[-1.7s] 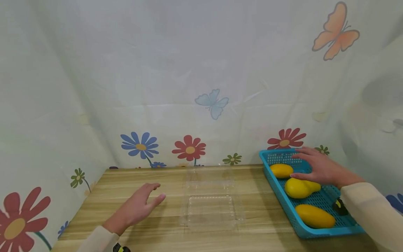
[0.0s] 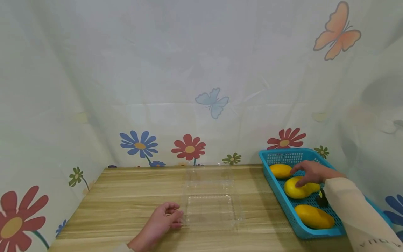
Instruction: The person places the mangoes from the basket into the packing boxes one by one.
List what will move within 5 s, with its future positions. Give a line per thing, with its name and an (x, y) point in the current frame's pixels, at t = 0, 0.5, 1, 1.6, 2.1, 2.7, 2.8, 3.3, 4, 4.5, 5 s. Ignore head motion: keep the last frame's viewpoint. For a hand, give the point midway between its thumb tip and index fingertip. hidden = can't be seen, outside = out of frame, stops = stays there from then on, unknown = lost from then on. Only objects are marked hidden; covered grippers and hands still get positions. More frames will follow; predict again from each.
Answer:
large bright yellow mango: (300, 188) (301, 188) (301, 188) (303, 190) (304, 192) (303, 188) (302, 187) (302, 181) (303, 176) (299, 171) (295, 168)
right hand: (286, 179) (286, 180) (289, 182) (292, 184) (292, 186) (292, 183) (292, 182) (292, 177) (290, 173) (286, 167) (283, 163)

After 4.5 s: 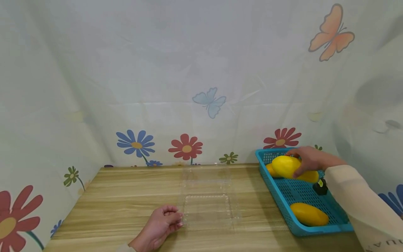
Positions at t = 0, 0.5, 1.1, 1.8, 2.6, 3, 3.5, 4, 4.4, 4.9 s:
large bright yellow mango: (294, 169) (291, 167) (283, 165) (273, 166) (260, 169) (252, 171) (243, 173) (234, 175) (228, 178) (216, 183)
right hand: (282, 166) (279, 162) (270, 162) (261, 163) (247, 166) (241, 168) (233, 171) (225, 172) (219, 175) (208, 181)

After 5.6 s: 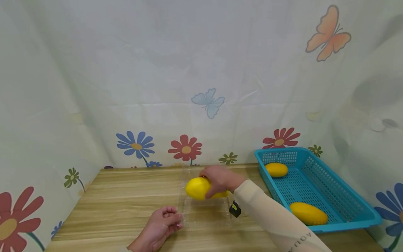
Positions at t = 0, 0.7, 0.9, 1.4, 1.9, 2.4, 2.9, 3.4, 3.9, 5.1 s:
right hand: (198, 187) (195, 191) (195, 192) (194, 194) (194, 194) (194, 194) (193, 194) (195, 192) (202, 186) (230, 176)

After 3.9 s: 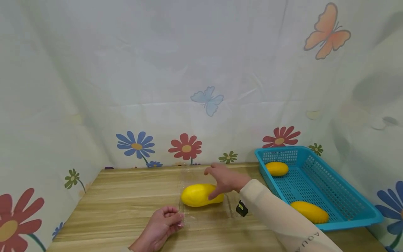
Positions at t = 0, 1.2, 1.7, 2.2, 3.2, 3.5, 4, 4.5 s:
right hand: (202, 185) (230, 175) (242, 173) (257, 176) (280, 186) (284, 189) (288, 195) (288, 198)

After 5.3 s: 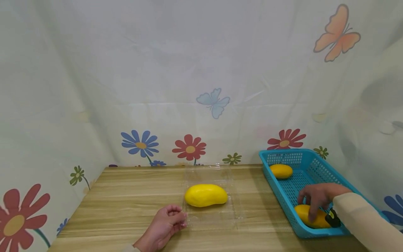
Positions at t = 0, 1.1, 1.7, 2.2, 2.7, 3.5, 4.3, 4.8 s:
orange-yellow mango: (314, 216) (313, 216) (312, 210) (312, 202) (309, 197) (304, 190) (291, 191) (281, 193)
right hand: (297, 208) (298, 210) (297, 205) (298, 197) (295, 193) (290, 188) (276, 189) (267, 191)

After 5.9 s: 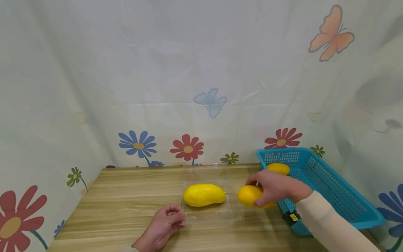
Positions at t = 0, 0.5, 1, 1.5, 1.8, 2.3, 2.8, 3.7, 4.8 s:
orange-yellow mango: (256, 197) (243, 198) (230, 200) (215, 203) (209, 206) (205, 209) (203, 212) (201, 214) (201, 215)
right hand: (244, 195) (233, 197) (221, 198) (206, 200) (200, 203) (196, 206) (195, 208) (193, 210) (198, 205)

